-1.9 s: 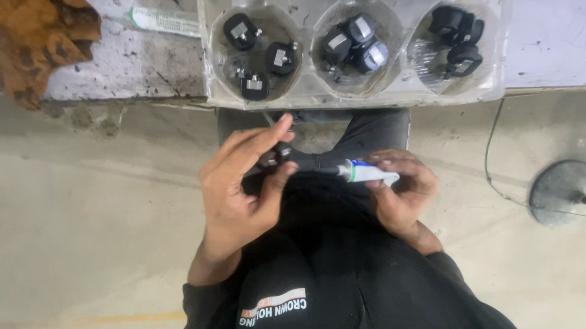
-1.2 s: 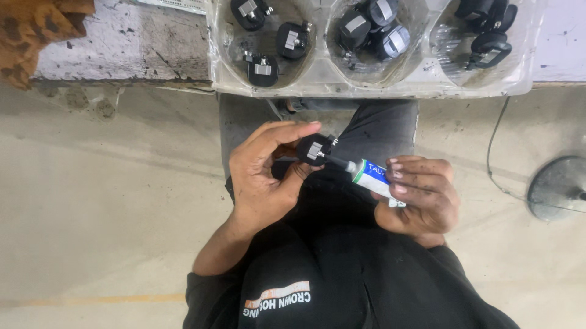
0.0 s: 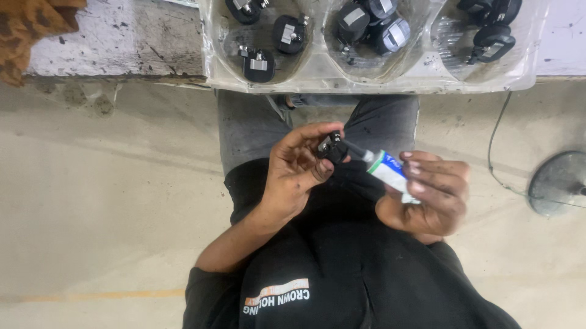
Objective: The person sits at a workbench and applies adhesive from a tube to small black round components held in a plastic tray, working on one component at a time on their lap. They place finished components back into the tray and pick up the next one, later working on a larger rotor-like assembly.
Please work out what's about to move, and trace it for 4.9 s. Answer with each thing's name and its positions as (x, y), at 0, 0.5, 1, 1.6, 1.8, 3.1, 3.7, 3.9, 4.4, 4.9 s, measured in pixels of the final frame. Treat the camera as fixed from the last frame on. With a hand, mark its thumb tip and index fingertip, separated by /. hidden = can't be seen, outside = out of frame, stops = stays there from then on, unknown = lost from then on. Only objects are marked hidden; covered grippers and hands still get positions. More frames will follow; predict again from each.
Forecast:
white and blue adhesive tube: (389, 171) (387, 173) (387, 169) (436, 182) (440, 180) (439, 157) (384, 180) (371, 189) (371, 191) (376, 191)
black round component with label: hidden hidden hidden hidden hidden hidden (279, 161) (300, 164) (313, 163) (316, 160)
left hand: (333, 163)/(334, 129) (326, 167)/(339, 135) (320, 164)/(337, 135) outside outside outside (290, 173)/(263, 141) (309, 169)/(298, 144) (320, 174)/(314, 140) (324, 173)/(318, 137)
right hand: (390, 181)/(414, 185) (392, 179)/(413, 186) (390, 179)/(414, 181) (440, 188)/(471, 194) (445, 182)/(474, 191) (450, 164)/(466, 153) (387, 196)/(412, 186) (369, 208)/(392, 201) (372, 196)/(395, 206) (373, 199)/(397, 205)

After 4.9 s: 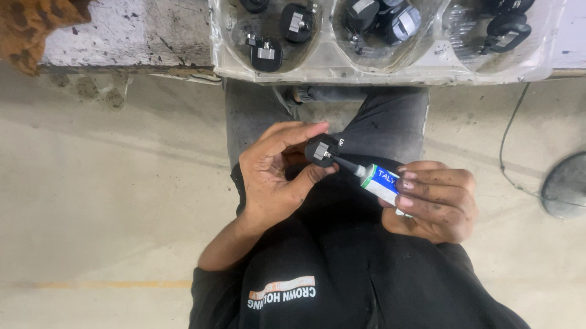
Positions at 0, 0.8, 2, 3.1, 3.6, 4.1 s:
white and blue adhesive tube: (382, 183) (400, 177) (435, 184) (430, 164) (427, 167) (422, 167)
black round component with label: (321, 150) (336, 154) (330, 152) hidden hidden hidden
left hand: (330, 163)/(324, 126) (338, 173)/(341, 134) (334, 167)/(329, 129) unknown
right hand: (379, 190)/(403, 197) (405, 186)/(422, 194) (438, 189)/(464, 196) (434, 169)/(456, 175) (429, 170)/(453, 179) (425, 170)/(449, 176)

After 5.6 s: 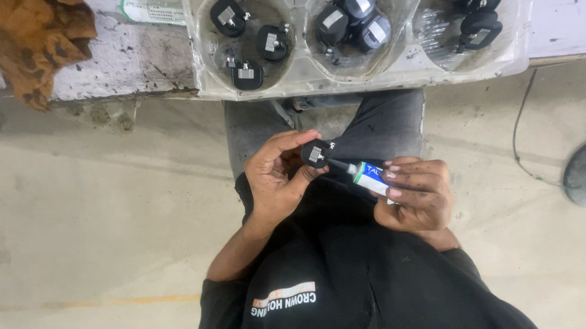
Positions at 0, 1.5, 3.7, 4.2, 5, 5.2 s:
white and blue adhesive tube: (373, 178) (381, 174) (409, 170) (405, 169) (424, 171) (409, 174)
black round component with label: (316, 153) (337, 158) hidden hidden hidden hidden
black round component with label: hidden hidden hidden hidden (329, 147) (298, 162)
left hand: (323, 164)/(313, 134) (336, 172)/(339, 141) unknown
right hand: (379, 182)/(393, 189) (385, 180)/(403, 187) (413, 175)/(440, 178) (406, 172)/(433, 176) (428, 176)/(458, 180) (414, 180)/(439, 183)

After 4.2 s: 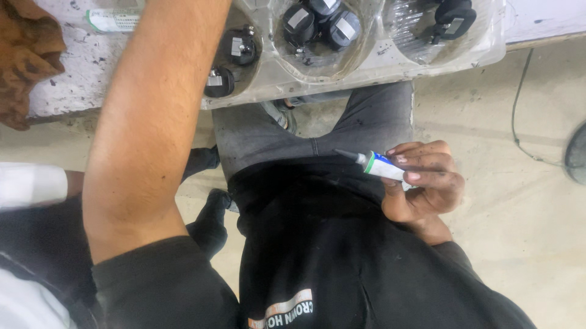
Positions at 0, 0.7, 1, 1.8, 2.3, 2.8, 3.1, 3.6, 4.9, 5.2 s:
white and blue adhesive tube: (385, 168) (406, 168) (391, 172) (360, 184) (358, 186) (357, 184) (365, 178) (362, 173) (390, 172) (389, 171)
black round component with label: hidden (297, 154) (275, 168) (291, 163) (296, 162) (300, 156) (313, 163) (312, 161) hidden hidden
right hand: (387, 171)/(414, 173) (410, 174)/(440, 176) (395, 179)/(421, 180) (357, 189)/(380, 195) (358, 198)/(377, 200) (357, 194)/(377, 197) (370, 180)/(389, 189) (367, 181)/(385, 186) (390, 174)/(419, 183) (391, 172)/(416, 182)

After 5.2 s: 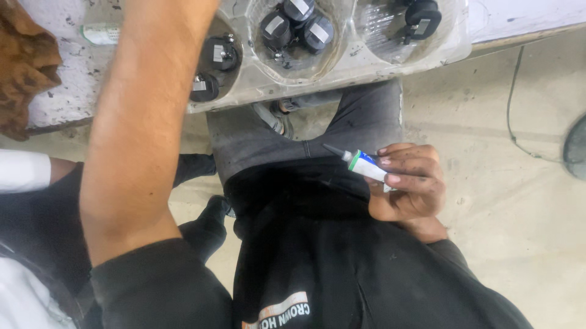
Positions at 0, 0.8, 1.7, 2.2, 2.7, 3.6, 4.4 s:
white and blue adhesive tube: (368, 166) (382, 161) (350, 181) (346, 186) (343, 188) (353, 180) (353, 178)
black round component with label: hidden (289, 33) (277, 170) (281, 164) (285, 165) (303, 168) (301, 168)
right hand: (371, 168)/(393, 175) (393, 163)/(417, 164) (351, 183)/(379, 183) (343, 201)/(366, 195) (339, 199)/(360, 200) (360, 186)/(380, 192) (351, 186)/(373, 188)

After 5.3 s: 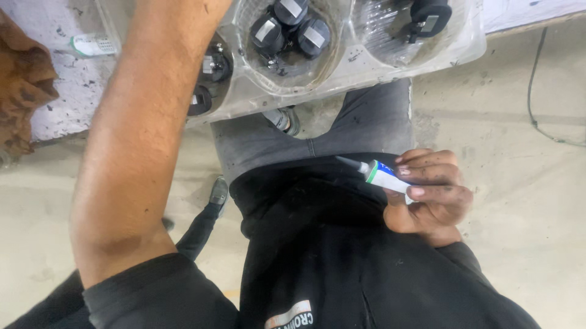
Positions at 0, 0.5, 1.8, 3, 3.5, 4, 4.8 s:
white and blue adhesive tube: (387, 178) (386, 174) (371, 201) (357, 200) (358, 196) (361, 193) (407, 191)
black round component with label: (266, 33) (266, 33) (283, 174) (294, 170) (297, 165) (313, 173) (287, 127)
right hand: (389, 183)/(419, 189) (386, 176)/(415, 185) (374, 202)/(407, 210) (355, 213)/(379, 219) (358, 205)/(378, 210) (363, 199)/(385, 209) (413, 199)/(446, 208)

